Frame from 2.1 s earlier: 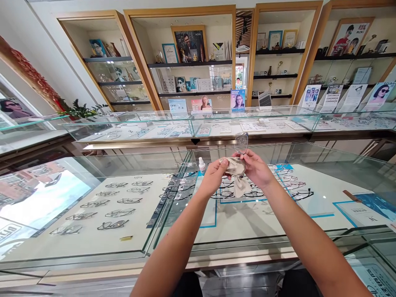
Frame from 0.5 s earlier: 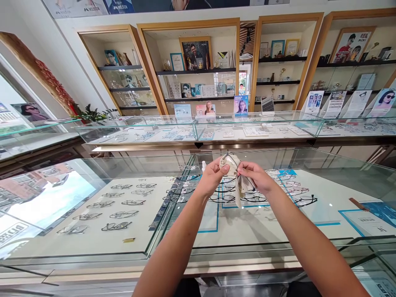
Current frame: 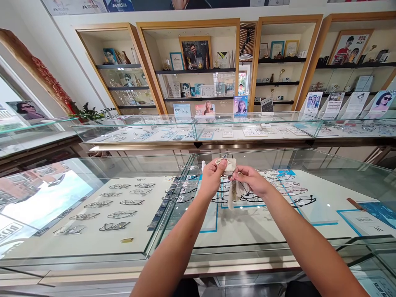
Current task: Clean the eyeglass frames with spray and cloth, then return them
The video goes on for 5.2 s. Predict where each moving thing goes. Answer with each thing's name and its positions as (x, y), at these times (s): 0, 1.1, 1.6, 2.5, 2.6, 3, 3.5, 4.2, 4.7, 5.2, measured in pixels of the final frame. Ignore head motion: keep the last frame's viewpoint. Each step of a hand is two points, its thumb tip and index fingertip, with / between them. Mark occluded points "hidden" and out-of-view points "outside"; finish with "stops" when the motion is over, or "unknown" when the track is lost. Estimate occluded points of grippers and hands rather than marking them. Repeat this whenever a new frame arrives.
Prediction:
black half-rim eyeglasses: (231, 172) (238, 155) (241, 155) (232, 167) (232, 167) (224, 160) (212, 155) (217, 114) (217, 112) (226, 108)
beige cleaning cloth: (230, 175) (238, 168) (243, 171) (244, 183) (244, 183) (266, 159) (238, 219) (229, 218) stops
left hand: (228, 160)/(229, 167) (228, 160)/(231, 161) (234, 169)/(232, 166) (242, 176)/(231, 155) (241, 175)/(231, 155) (221, 162)/(203, 150) (213, 157)/(192, 151) (214, 121)/(179, 109) (214, 119)/(181, 106) (214, 119)/(193, 101)
right hand: (233, 174)/(235, 178) (244, 161)/(245, 166) (247, 161)/(247, 166) (242, 172)/(246, 176) (242, 172)/(245, 177) (276, 142)/(274, 153) (224, 220)/(234, 223) (232, 131)/(253, 101) (236, 126)/(254, 96) (244, 119)/(259, 98)

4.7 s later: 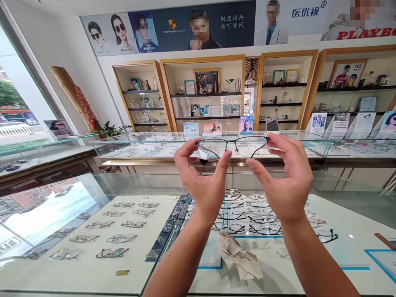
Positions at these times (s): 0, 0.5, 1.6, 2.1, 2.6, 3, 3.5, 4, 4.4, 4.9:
black half-rim eyeglasses: (231, 146) (238, 141) (239, 141) (239, 140) (239, 140) (234, 143) (234, 142) (236, 140) (234, 140) (240, 144)
left hand: (227, 151)/(198, 140) (227, 151)/(209, 135) (225, 151)/(210, 136) (224, 150)/(210, 135) (223, 149)/(211, 135) (224, 150)/(207, 136) (224, 150)/(207, 135) (225, 149)/(207, 134) (226, 150)/(201, 133) (231, 152)/(207, 134)
right hand: (249, 160)/(267, 134) (256, 152)/(270, 132) (260, 152)/(270, 132) (260, 152)/(269, 133) (262, 152)/(269, 133) (257, 153)/(261, 137) (258, 152)/(264, 135) (256, 157)/(267, 134) (261, 150)/(266, 131) (276, 143)/(270, 138)

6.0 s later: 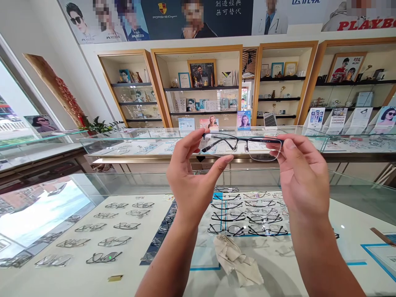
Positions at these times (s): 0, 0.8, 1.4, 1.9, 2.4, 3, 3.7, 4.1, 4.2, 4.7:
black half-rim eyeglasses: (241, 144) (238, 145) (243, 142) (243, 154) (244, 149) (207, 171) (184, 189) stops
left hand: (232, 155)/(205, 130) (228, 154)/(202, 129) (219, 145)/(221, 138) (231, 154)/(237, 162) (234, 150)/(242, 160) (148, 206)/(148, 206) (147, 222)/(136, 216) stops
right hand: (286, 142)/(275, 138) (282, 141)/(274, 143) (263, 154)/(255, 143) (240, 170)/(237, 167) (241, 167)/(240, 166) (206, 195)/(209, 193) (190, 193)/(190, 196) (192, 189)/(193, 190) (192, 186)/(194, 184) (192, 185)/(195, 180)

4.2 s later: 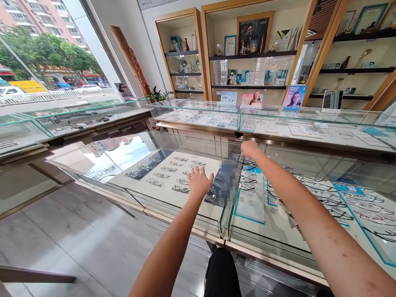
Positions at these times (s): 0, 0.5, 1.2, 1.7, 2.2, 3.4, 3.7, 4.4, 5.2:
thin round metal eyeglasses: hidden hidden (268, 147) (304, 162) (304, 162) (306, 163) (305, 167) (320, 167) (331, 161)
left hand: (212, 173)/(202, 167) (212, 173)/(202, 168) (211, 169)/(200, 163) (255, 159)/(252, 154) (298, 164)/(294, 165) (295, 160)/(287, 161) (288, 158)/(282, 160) (280, 155)/(276, 151) (309, 177)/(307, 174)
right hand: (242, 155)/(244, 154) (241, 155)/(243, 151) (264, 148)/(264, 149) (311, 166)/(304, 164) (314, 170)/(302, 166) (317, 170)/(313, 172) (316, 172)/(315, 176) (328, 168)/(326, 173) (345, 165)/(336, 167)

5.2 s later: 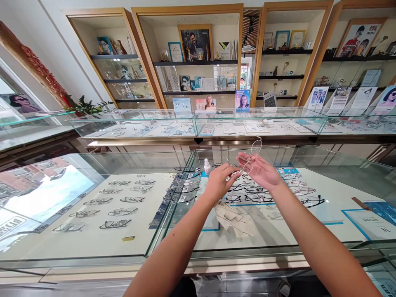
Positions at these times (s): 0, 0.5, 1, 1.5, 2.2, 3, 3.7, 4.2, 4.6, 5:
beige cleaning cloth: (233, 220) (233, 220) (233, 220) (233, 220) (233, 220) (233, 220) (233, 220) (242, 225) (237, 213) (227, 181)
small white spray bottle: (207, 167) (207, 167) (213, 159) (221, 169) (229, 176) (206, 161) (208, 163) (209, 166) stops
thin round metal eyeglasses: (251, 154) (260, 151) (254, 153) (235, 163) (239, 163) (245, 157) (246, 156) (247, 156) (248, 157) (251, 156)
left hand: (239, 173)/(240, 171) (212, 168)/(206, 164) (215, 154)/(217, 153) (223, 161)/(222, 174) (237, 173)/(227, 181) (209, 164)/(208, 164) (208, 159)/(203, 156) (242, 234)/(243, 221) (247, 207)/(240, 205) (229, 160)/(225, 166)
right hand: (256, 157)/(254, 160) (264, 155)/(263, 157) (254, 158)/(253, 159) (236, 169)/(237, 171) (242, 164)/(241, 167) (246, 161)/(246, 163) (248, 160)/(247, 162) (249, 158)/(249, 162) (251, 158)/(250, 160) (253, 157)/(252, 159)

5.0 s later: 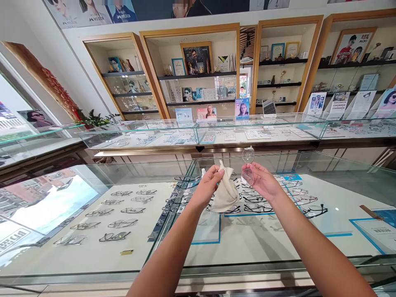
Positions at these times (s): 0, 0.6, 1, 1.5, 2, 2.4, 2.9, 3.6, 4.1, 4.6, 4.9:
beige cleaning cloth: (225, 191) (231, 191) (233, 193) (235, 206) (232, 190) (242, 192) (235, 197) (240, 195) stops
thin round metal eyeglasses: (248, 165) (238, 169) (238, 169) (241, 168) (244, 166) (241, 167) (240, 168) stops
left hand: (226, 170)/(223, 175) (230, 171)/(227, 174) (232, 173)/(231, 178) (240, 180)/(237, 181) (223, 171)/(224, 171) (237, 179)/(232, 181) (239, 181)/(240, 189) (245, 191)/(244, 188) (236, 176)/(243, 188) (243, 185)/(238, 183) (248, 189)/(243, 191)
right hand: (250, 166)/(249, 168) (239, 174)/(239, 176) (239, 173)/(239, 175) (242, 171)/(242, 173) (244, 169)/(244, 171) (241, 172)/(242, 174) (241, 173)/(242, 177) stops

